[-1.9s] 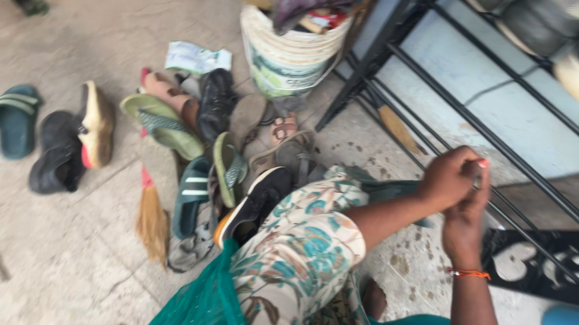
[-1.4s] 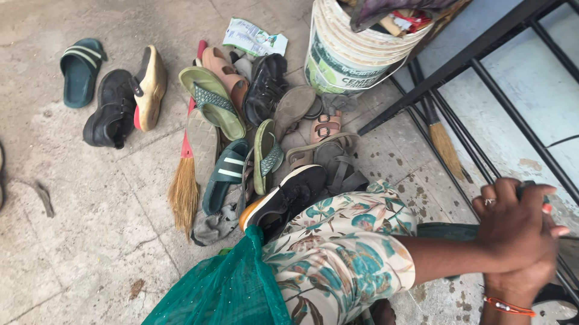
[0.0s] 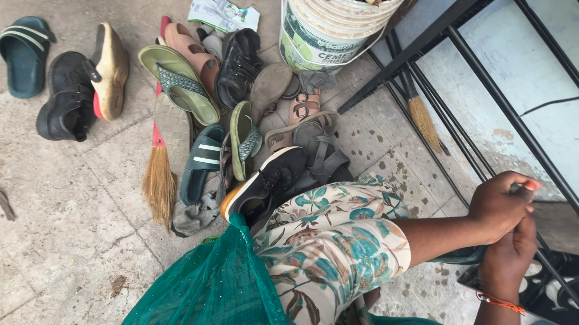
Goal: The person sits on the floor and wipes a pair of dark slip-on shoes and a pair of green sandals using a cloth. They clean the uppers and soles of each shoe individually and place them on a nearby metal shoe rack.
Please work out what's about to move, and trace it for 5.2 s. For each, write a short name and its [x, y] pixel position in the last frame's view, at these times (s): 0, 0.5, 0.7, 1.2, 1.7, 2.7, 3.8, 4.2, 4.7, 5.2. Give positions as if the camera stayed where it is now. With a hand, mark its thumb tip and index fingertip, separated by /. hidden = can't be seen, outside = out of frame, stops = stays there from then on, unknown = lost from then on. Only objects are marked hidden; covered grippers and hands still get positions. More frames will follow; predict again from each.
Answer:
green sandal with patterned strap: [179, 84] [179, 84] [179, 84] [179, 84] [179, 84] [186, 84] outside outside outside outside
dark teal cloth: [460, 255] [458, 268] [460, 267] [439, 238] [429, 232] [448, 229] [520, 265] [473, 272] [500, 255] [485, 284]
left hand: [534, 187]/[535, 196] [527, 180]/[518, 216] [529, 183]/[518, 217] [446, 145]/[427, 135] [500, 178]/[488, 160] [185, 95]/[169, 89] [518, 199]/[546, 200] [490, 208]/[514, 204] [497, 215]/[533, 209] [502, 218]/[540, 218]
right hand: [505, 217]/[503, 210] [499, 227]/[502, 222] [498, 226]/[499, 227] [481, 205]/[484, 198] [465, 195]/[471, 187] [449, 230]/[456, 226] [578, 249]/outside [493, 238]/[495, 234] [509, 247]/[514, 240] [536, 254]/[545, 244]

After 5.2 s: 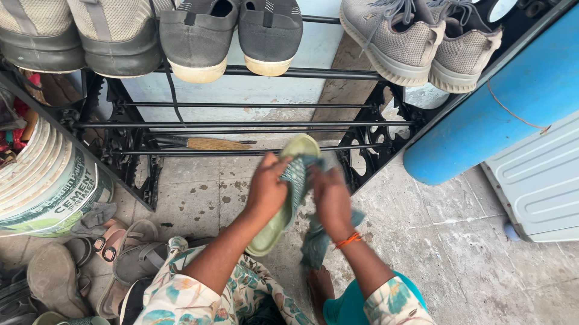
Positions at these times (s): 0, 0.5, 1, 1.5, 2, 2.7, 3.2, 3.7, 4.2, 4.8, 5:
green sandal with patterned strap: [288, 190] [286, 194] [289, 197] [296, 200] [289, 194] [278, 184] [268, 182] [260, 172] [223, 160] [210, 155] [225, 154]
dark teal cloth: [317, 230] [308, 211] [313, 208] [306, 228] [300, 216] [299, 213] [303, 233] [288, 236] [262, 244] [270, 213] [287, 228]
left hand: [279, 181]/[292, 158] [279, 176]/[289, 157] [276, 184]/[293, 167] [282, 192]/[297, 175] [278, 183]/[288, 165] [266, 168]/[272, 150] [254, 167]/[260, 143] [230, 160]/[235, 135] [198, 150]/[197, 132] [192, 145]/[187, 132] [218, 149]/[205, 141]
right hand: [314, 180]/[312, 168] [317, 175]/[312, 164] [328, 162]/[329, 149] [320, 166]/[320, 154] [304, 170]/[302, 156] [288, 177]/[290, 160] [311, 166]/[309, 160] [293, 183]/[290, 180] [259, 227]/[253, 215] [265, 221]/[267, 207] [278, 195]/[288, 175]

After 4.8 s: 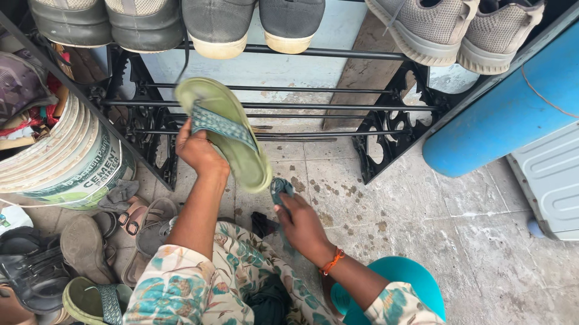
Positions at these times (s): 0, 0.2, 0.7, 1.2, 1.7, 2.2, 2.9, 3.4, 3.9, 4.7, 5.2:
green sandal with patterned strap: [224, 134] [242, 132] [280, 155] [274, 153] [271, 150] [279, 152] [271, 150] [286, 151] [276, 141] [276, 140] [288, 142]
dark teal cloth: [282, 197] [300, 212] [319, 153] [320, 193] [296, 213] [305, 208] [309, 209] [287, 223] [288, 225] [289, 211] [308, 197]
left hand: [205, 127]/[200, 113] [231, 131]/[218, 122] [282, 165]/[257, 156] [275, 153]/[267, 140] [279, 149]/[268, 134] [285, 147]/[274, 135] [267, 134]/[257, 138] [267, 145]/[276, 151] [254, 132]/[265, 140] [255, 133]/[267, 142] [263, 133]/[276, 144]
right hand: [277, 205]/[280, 190] [291, 179]/[302, 159] [314, 159]/[315, 150] [327, 148]/[335, 136] [316, 170]/[312, 155] [318, 167]/[311, 154] [337, 149]/[339, 137] [307, 166]/[315, 143] [279, 192]/[272, 184] [307, 157]/[298, 160] [306, 161]/[298, 159]

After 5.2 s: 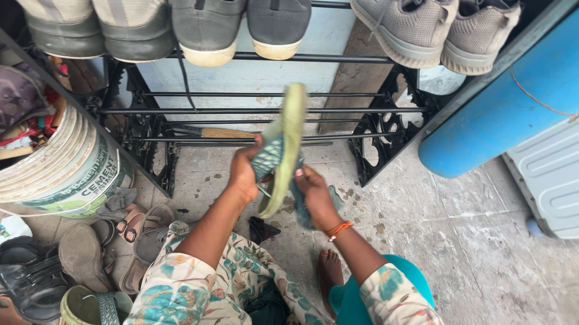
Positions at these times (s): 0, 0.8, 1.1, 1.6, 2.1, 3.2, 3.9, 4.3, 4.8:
green sandal with patterned strap: [283, 150] [247, 135] [292, 158] [276, 152] [272, 173] [268, 162] [271, 174] [260, 160] [270, 165]
dark teal cloth: [303, 203] [283, 230] [297, 215] [285, 234] [331, 195] [318, 157] [305, 213] [323, 207] [305, 209]
left hand: [258, 141]/[271, 152] [224, 134]/[238, 139] [265, 147]/[270, 166] [251, 141]/[255, 158] [276, 160]/[265, 160] [277, 153]/[263, 155] [289, 161]/[274, 161] [267, 149]/[253, 151] [277, 152]/[264, 154]
right hand: [300, 168]/[293, 166] [277, 182]/[273, 188] [310, 154]/[310, 146] [294, 174]/[293, 160] [290, 189]/[280, 176] [323, 172]/[309, 162] [301, 188]/[287, 182] [340, 159]/[330, 150] [339, 163]/[324, 155]

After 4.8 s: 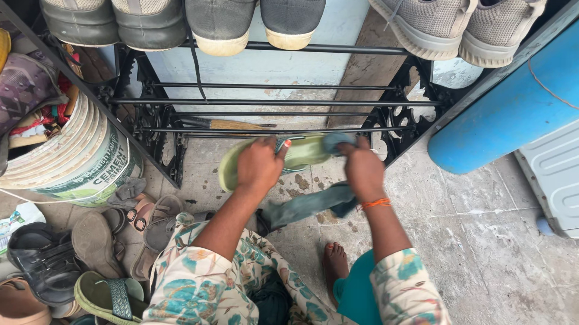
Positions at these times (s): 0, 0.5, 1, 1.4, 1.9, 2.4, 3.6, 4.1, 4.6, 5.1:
green sandal with patterned strap: [280, 157] [283, 156] [279, 160] [278, 159] [305, 184] [289, 176] [272, 147] [246, 129] [242, 128] [263, 141]
dark teal cloth: [315, 202] [310, 204] [316, 204] [319, 154] [316, 207] [298, 164] [284, 220] [265, 190] [328, 197] [277, 193]
left hand: [288, 144]/[274, 146] [290, 144]/[276, 142] [286, 146]/[274, 147] [279, 143]/[268, 154] [313, 171]/[301, 159] [286, 141]/[287, 159] [249, 127]/[251, 134] [215, 119]/[220, 121] [208, 117]/[213, 119] [229, 120]/[235, 125]
right hand: [350, 157]/[336, 148] [331, 162]/[317, 152] [321, 171]/[305, 158] [305, 179]/[306, 157] [320, 176]/[317, 169] [293, 173]/[292, 151] [289, 183]/[289, 174] [277, 208]/[271, 195] [279, 195]/[279, 186] [276, 197]/[278, 190]

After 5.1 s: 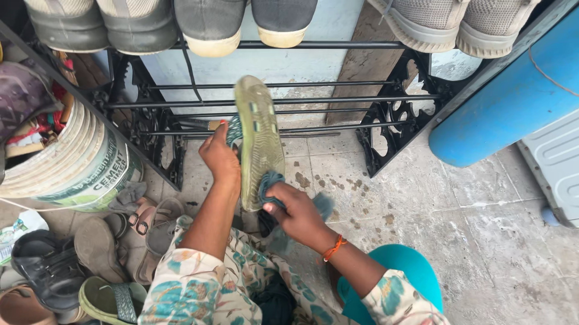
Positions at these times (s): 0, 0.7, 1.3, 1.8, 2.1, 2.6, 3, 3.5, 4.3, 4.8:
green sandal with patterned strap: [258, 142] [251, 135] [291, 163] [295, 189] [287, 180] [297, 170] [301, 182] [281, 177] [321, 167] [401, 96]
dark teal cloth: [273, 194] [290, 232] [303, 195] [335, 190] [324, 188] [332, 190] [317, 214] [320, 171] [368, 170] [387, 178]
left hand: [223, 121]/[229, 127] [219, 121]/[225, 123] [278, 143]/[268, 167] [297, 165]/[283, 178] [290, 160]/[282, 173] [298, 169]/[286, 177] [314, 186]/[298, 192] [313, 185]/[294, 179] [361, 175]/[347, 179] [366, 158]/[370, 133]
right hand: [271, 199]/[274, 191] [276, 199]/[276, 193] [306, 157]/[305, 157] [339, 136]/[339, 140] [322, 146]/[322, 144] [321, 160]/[315, 152] [346, 149]/[349, 143] [322, 203]/[315, 172] [363, 199]/[367, 167] [401, 133]/[431, 123]

